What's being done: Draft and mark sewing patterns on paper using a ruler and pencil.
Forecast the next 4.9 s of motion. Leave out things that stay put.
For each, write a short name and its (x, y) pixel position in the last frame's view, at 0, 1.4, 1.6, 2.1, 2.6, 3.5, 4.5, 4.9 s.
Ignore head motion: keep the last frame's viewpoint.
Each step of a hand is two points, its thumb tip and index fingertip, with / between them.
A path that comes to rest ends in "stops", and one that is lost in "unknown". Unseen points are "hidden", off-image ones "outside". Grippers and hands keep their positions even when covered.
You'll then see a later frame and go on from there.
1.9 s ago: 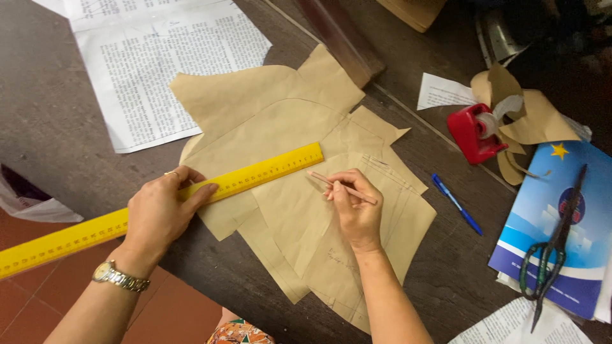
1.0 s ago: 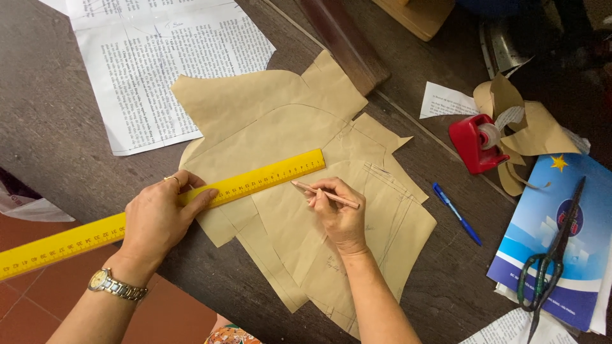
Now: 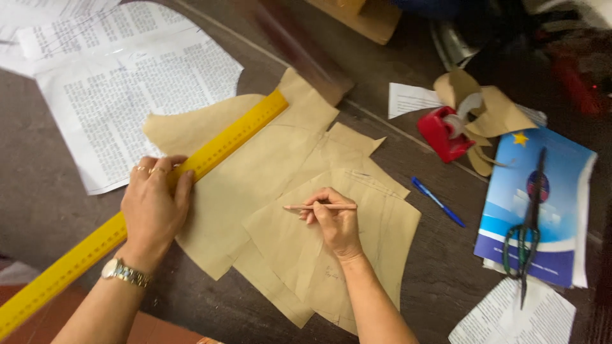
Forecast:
yellow ruler: (139, 212) (120, 178) stops
pale wooden pencil: (320, 206) (299, 170) (301, 172) (299, 167) (315, 179) (322, 206) (357, 247) (358, 250)
left hand: (189, 176)/(180, 164) (261, 235)/(254, 211) (261, 234)/(255, 210) (260, 232)/(254, 208) (263, 228)/(256, 204) (261, 232)/(257, 207) (257, 231)/(250, 206) (256, 231)/(248, 206)
right hand: (314, 203)/(304, 205) (296, 172)/(286, 170) (297, 171)/(287, 171) (298, 169)/(287, 169) (312, 180)/(303, 179) (317, 204)/(310, 218) (352, 247)/(346, 260) (355, 251)/(347, 257)

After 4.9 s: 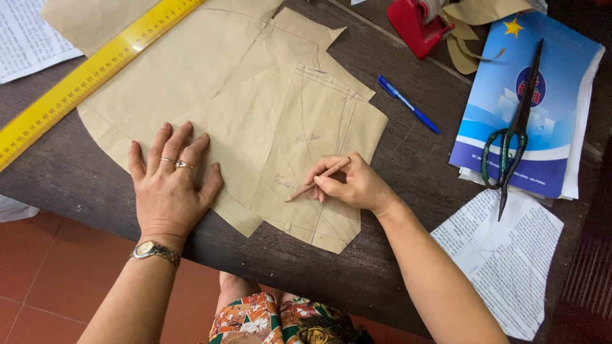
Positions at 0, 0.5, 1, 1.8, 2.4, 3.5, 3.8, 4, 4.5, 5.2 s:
yellow ruler: (55, 102) (55, 102) (55, 102) (55, 102) (91, 107) hidden hidden hidden hidden hidden
pale wooden pencil: (318, 180) (335, 197) (359, 220) (386, 179) (349, 211) (425, 240) (397, 237) (378, 229) (361, 189) (360, 116)
small brown paper sleeve pattern: (300, 153) (300, 153) (300, 153) (300, 153) (329, 169) (397, 186) (372, 187) (358, 188) (284, 135) (279, 140)
left hand: (215, 165)/(204, 139) (213, 166)/(204, 139) (215, 165)/(206, 136) (217, 163)/(207, 134) (146, 149)/(112, 119) (140, 109)/(132, 70) (319, 167)/(308, 129) (311, 166)/(301, 139) (225, 113)/(214, 97) (217, 117)/(213, 90)
right hand: (314, 180)/(307, 187) (329, 200)/(324, 206) (350, 227)/(349, 236) (375, 196)/(367, 181) (330, 226)/(333, 204) (393, 239)/(408, 226) (371, 235)/(383, 224) (351, 227)/(364, 213) (339, 191)/(348, 173) (343, 124)/(343, 107)

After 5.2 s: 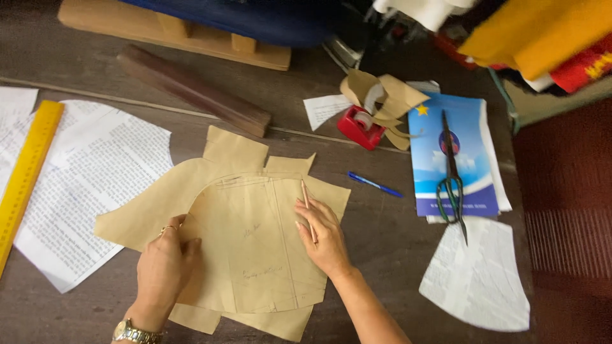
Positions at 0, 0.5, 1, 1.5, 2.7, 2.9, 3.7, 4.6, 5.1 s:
pale wooden pencil: (309, 211) (310, 202) (311, 200) (314, 192) (317, 190) (318, 191) (318, 189) (318, 192) (311, 180)
small brown paper sleeve pattern: (251, 247) (259, 241) (254, 236) (256, 218) stops
left hand: (193, 244)/(183, 221) (197, 254)/(183, 231) (291, 234)/(274, 200) (293, 232)/(274, 198) (297, 230)/(278, 195) (297, 230)/(277, 195) (296, 224)/(278, 194) (290, 217)/(279, 186) (289, 217)/(281, 184)
right hand: (298, 222)/(294, 208) (300, 217)/(294, 205) (300, 216)/(294, 207) (307, 213)/(299, 205) (310, 212)/(303, 205) (310, 212)/(303, 205) (310, 213)/(303, 205) (310, 213)/(304, 208) (301, 206)/(295, 195)

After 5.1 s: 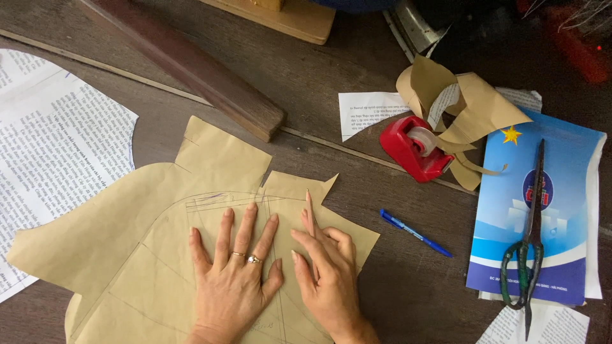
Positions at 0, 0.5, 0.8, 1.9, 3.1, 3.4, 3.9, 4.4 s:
pale wooden pencil: (312, 232) (340, 216) (299, 202) (367, 234) stops
blue ballpoint pen: (415, 232) (415, 232) (415, 232) (428, 231) (321, 197) (322, 198) (372, 206) (517, 56)
left hand: (279, 257)/(274, 216) (283, 257)/(278, 217) (285, 259)/(277, 220) (287, 259)/(280, 216) (291, 261)/(283, 218) (293, 260)/(285, 218) (263, 264)/(269, 229) (274, 255)/(276, 222)
right hand: (296, 252)/(291, 234) (347, 229)/(329, 213) (297, 206)/(284, 191) (430, 252)/(443, 245) (299, 195)/(291, 193) (301, 195)/(294, 193) (353, 180)/(344, 165) (491, 48)/(526, 25)

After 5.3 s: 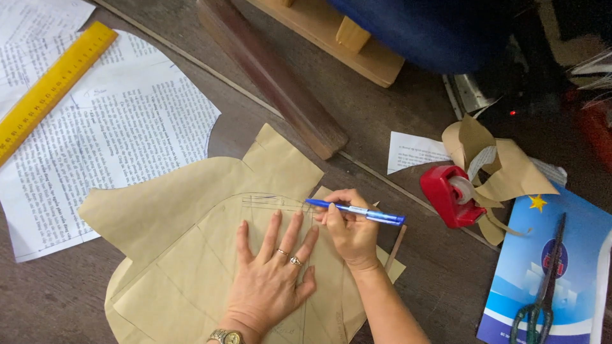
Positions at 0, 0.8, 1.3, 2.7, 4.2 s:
blue ballpoint pen: (355, 210) (353, 208) (313, 189) (225, 192) (167, 231)
left hand: (312, 269)/(316, 228) (312, 268)/(317, 227) (313, 271)/(308, 222) (314, 276)/(307, 242) (316, 269)/(309, 222)
right hand: (329, 204)/(325, 200) (329, 204)/(325, 203) (292, 191)/(288, 192) (225, 208)/(217, 210) (173, 250)/(171, 248)

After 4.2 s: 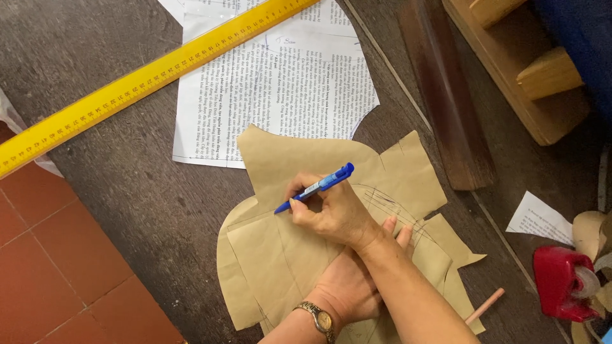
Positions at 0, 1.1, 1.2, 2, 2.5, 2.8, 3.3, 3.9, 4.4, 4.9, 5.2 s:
pale wooden pencil: (481, 310) (481, 310) (481, 310) (481, 310) (481, 310) (481, 310) (481, 310) (508, 305) outside outside outside
blue ballpoint pen: (315, 188) outside outside outside outside outside outside outside stops
small brown paper sleeve pattern: (330, 272) (368, 262) (369, 264) (402, 307) outside outside outside stops
left hand: (395, 282)/(408, 235) (317, 229)/(301, 200) (316, 228)/(300, 211) (286, 260)/(288, 259) (312, 281)/(312, 276) (308, 266)/(309, 262) (306, 260)/(307, 257) (321, 257)/(317, 252) (319, 255)/(317, 251) (324, 259)/(335, 248) (317, 263)/(331, 249)
right hand: (292, 204)/(288, 202) (409, 314)/(410, 295) (410, 313)/(412, 295) (431, 335)/(461, 318) outside outside outside/(515, 306) (476, 285)/(471, 291) outside outside outside

